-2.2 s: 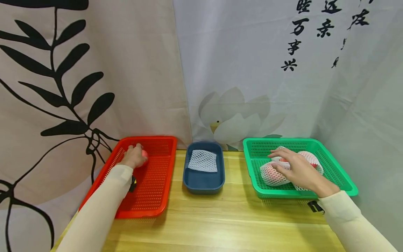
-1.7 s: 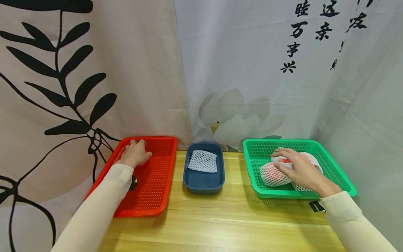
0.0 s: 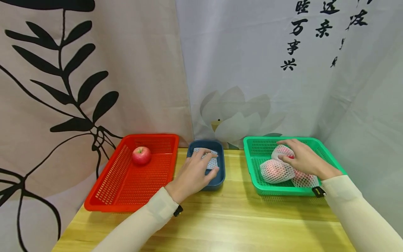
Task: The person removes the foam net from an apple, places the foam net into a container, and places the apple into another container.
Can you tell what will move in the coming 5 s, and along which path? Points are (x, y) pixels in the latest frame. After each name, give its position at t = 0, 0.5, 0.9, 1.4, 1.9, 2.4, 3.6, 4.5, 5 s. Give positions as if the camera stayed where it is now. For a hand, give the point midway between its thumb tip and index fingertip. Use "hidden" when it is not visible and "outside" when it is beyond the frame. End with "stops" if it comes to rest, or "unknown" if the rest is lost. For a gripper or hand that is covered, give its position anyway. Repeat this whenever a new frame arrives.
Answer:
left hand: (214, 163) (228, 167) (239, 170) (250, 171) (255, 170) stops
right hand: (273, 150) (273, 148) (271, 147) (272, 144) (271, 146) (271, 149) (272, 156) stops

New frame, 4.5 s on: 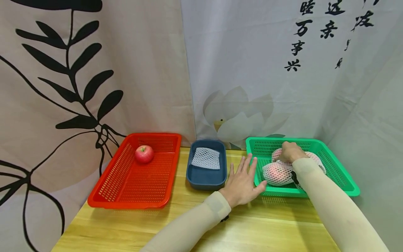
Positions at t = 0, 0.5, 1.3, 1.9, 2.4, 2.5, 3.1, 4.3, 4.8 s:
red and yellow apple: (281, 156) (280, 155) (277, 148) (274, 145) (272, 142) (272, 143) (270, 145) (262, 154) (253, 165)
white foam net: (281, 156) (279, 155) (276, 150) (273, 148) (271, 146) (271, 146) (269, 148) (261, 158) (253, 170)
right hand: (274, 159) (274, 158) (272, 147) (267, 143) (265, 140) (264, 140) (262, 141) (254, 150) (244, 161)

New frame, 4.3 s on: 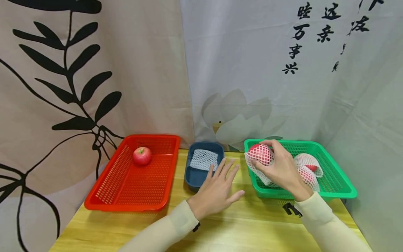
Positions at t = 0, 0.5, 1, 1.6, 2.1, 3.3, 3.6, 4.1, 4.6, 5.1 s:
red and yellow apple: (260, 155) (252, 167) (241, 179) (230, 194) (226, 205) (225, 205) (224, 206) (224, 206) (225, 202) (227, 197)
white foam net: (259, 160) (251, 171) (241, 184) (231, 199) (227, 210) (225, 207) (224, 207) (224, 207) (225, 203) (228, 199)
left hand: (237, 177) (228, 180) (219, 182) (210, 186) (208, 192) (208, 202) (209, 200) (211, 199) (210, 195) (211, 194)
right hand: (253, 152) (242, 163) (232, 176) (222, 191) (219, 202) (217, 201) (216, 206) (218, 206) (218, 202) (220, 198)

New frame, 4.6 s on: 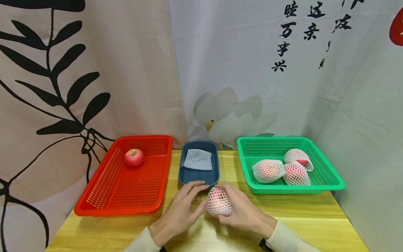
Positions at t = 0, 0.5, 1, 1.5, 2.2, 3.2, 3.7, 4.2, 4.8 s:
red and yellow apple: (219, 200) (221, 195) (221, 194) (219, 194) (215, 198) (209, 195) (202, 190) (197, 187) (193, 183)
white foam net: (219, 202) (222, 197) (222, 196) (222, 196) (223, 200) (219, 194) (224, 189) (223, 173) (215, 160)
left hand: (204, 194) (206, 192) (206, 192) (208, 193) (215, 199) (209, 196) (205, 190) (199, 187) (195, 184)
right hand: (212, 200) (215, 196) (214, 195) (214, 193) (215, 194) (224, 190) (225, 181) (228, 167) (220, 156)

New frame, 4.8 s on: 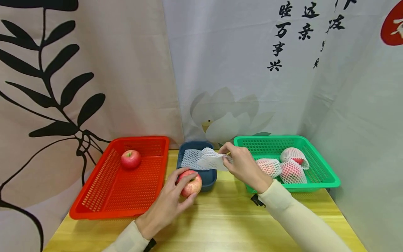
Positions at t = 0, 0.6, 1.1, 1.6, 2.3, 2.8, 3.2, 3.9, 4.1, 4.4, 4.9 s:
red and yellow apple: (190, 183) (188, 179) (187, 176) (182, 173) (175, 168) (173, 166) (169, 162) (158, 156) (157, 155) (155, 154) (154, 152)
white foam net: (212, 160) (200, 154) (196, 158) (194, 162) (193, 171) (192, 172) (193, 172) stops
left hand: (193, 185) (191, 179) (190, 176) (183, 173) (177, 167) (175, 163) (170, 159) (160, 152) (158, 151) (156, 150) (155, 148)
right hand: (218, 156) (203, 151) (197, 153) (193, 165) (189, 176) (189, 177) (190, 175) (192, 173) (193, 173) (197, 172) (201, 170)

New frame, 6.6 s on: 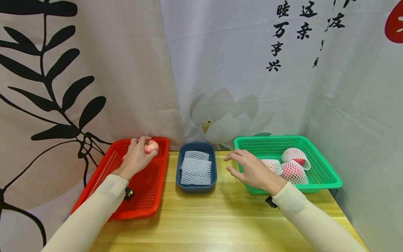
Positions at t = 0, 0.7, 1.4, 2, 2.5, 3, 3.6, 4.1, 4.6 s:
red and yellow apple: (150, 149) (150, 152) (151, 156) (150, 159) stops
left hand: (150, 144) (150, 148) (150, 152) (150, 155) (149, 152) (155, 147) (169, 149) (181, 155) (192, 158)
right hand: (222, 165) (232, 164) (240, 163) (244, 160) (247, 159) (249, 157) (251, 156) stops

